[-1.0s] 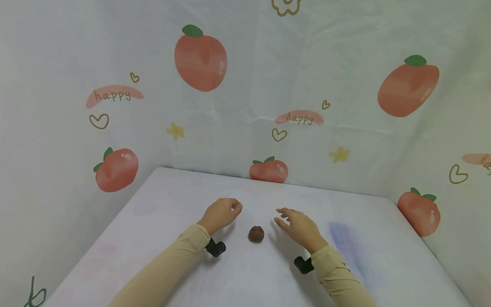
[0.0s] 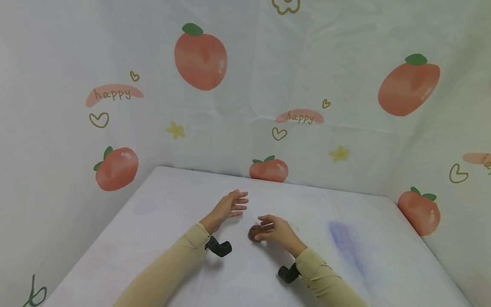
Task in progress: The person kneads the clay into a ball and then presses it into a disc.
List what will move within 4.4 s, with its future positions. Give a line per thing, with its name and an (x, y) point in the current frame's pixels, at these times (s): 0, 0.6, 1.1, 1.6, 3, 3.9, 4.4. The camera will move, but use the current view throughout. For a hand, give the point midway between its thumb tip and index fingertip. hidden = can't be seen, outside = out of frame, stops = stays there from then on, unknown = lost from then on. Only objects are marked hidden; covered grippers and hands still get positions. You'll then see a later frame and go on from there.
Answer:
lump of brown clay: (255, 233) (257, 231) (261, 213) (253, 208) (263, 211) stops
left hand: (242, 193) (241, 193) (245, 192) (252, 188) (261, 189) (265, 194) (259, 191)
right hand: (254, 230) (254, 231) (258, 214) (251, 208) (275, 187) (272, 182) (268, 185)

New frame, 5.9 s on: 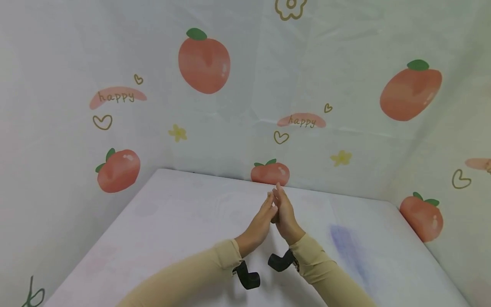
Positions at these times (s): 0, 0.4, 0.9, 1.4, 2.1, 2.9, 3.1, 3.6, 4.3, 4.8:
lump of brown clay: (275, 217) (267, 216) (266, 216) (273, 216) (275, 220) (272, 215) (264, 218) (272, 214) (272, 216) (265, 216)
left hand: (271, 198) (263, 196) (263, 189) (270, 198) (272, 200) (266, 192) (257, 189) (267, 193) (265, 200) (259, 190)
right hand: (274, 188) (269, 191) (262, 198) (275, 189) (273, 191) (273, 191) (266, 196) (276, 185) (277, 184) (267, 192)

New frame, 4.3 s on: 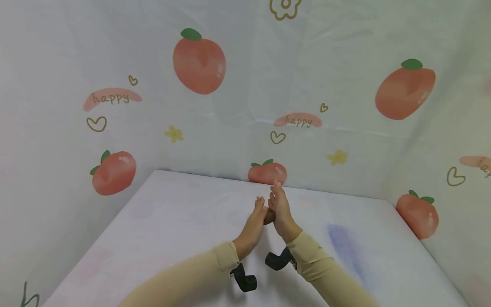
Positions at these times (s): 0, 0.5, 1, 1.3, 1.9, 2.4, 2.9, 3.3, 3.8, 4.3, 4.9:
left hand: (262, 200) (256, 191) (265, 198) (257, 193) (263, 193) (268, 202) (256, 196) (265, 198) (256, 198) (259, 191) (265, 198)
right hand: (274, 184) (264, 192) (265, 193) (261, 196) (262, 195) (275, 186) (262, 194) (272, 188) (269, 189) (265, 196) (271, 187)

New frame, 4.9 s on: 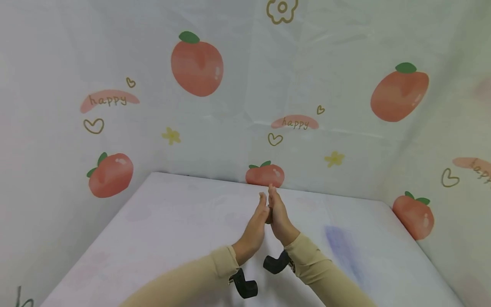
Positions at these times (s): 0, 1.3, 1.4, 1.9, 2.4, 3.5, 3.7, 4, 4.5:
lump of brown clay: (269, 217) (259, 218) (262, 217) (268, 214) (266, 218) (266, 220) (260, 222) (269, 224) (261, 223)
left hand: (263, 199) (254, 193) (255, 197) (263, 192) (258, 202) (261, 199) (255, 197) (262, 209) (254, 199)
right hand: (268, 188) (260, 200) (263, 196) (265, 193) (270, 194) (261, 199) (260, 203) (271, 193) (258, 206)

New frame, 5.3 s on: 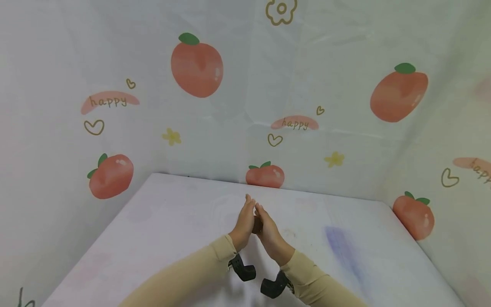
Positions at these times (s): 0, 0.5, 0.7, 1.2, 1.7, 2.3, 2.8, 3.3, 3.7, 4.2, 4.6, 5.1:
lump of brown clay: (257, 224) (268, 221) (263, 220) (272, 223) (259, 227) (265, 220) (268, 226) (263, 224) (269, 225) (265, 221) stops
left hand: (250, 198) (261, 202) (257, 194) (263, 208) (253, 198) (259, 199) (258, 210) (256, 199) (260, 210) (258, 198) (258, 206) (257, 203)
right hand: (256, 204) (263, 195) (257, 209) (269, 192) (256, 207) (258, 200) (268, 196) (256, 209) (271, 193) (260, 207) (268, 193) (259, 207)

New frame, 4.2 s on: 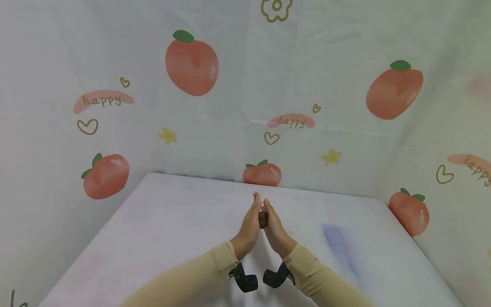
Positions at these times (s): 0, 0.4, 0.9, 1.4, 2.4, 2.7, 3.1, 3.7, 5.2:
right hand: (257, 205) (264, 192) (256, 206) (266, 194) (262, 197) (255, 205) (264, 187) (252, 203) (256, 208)

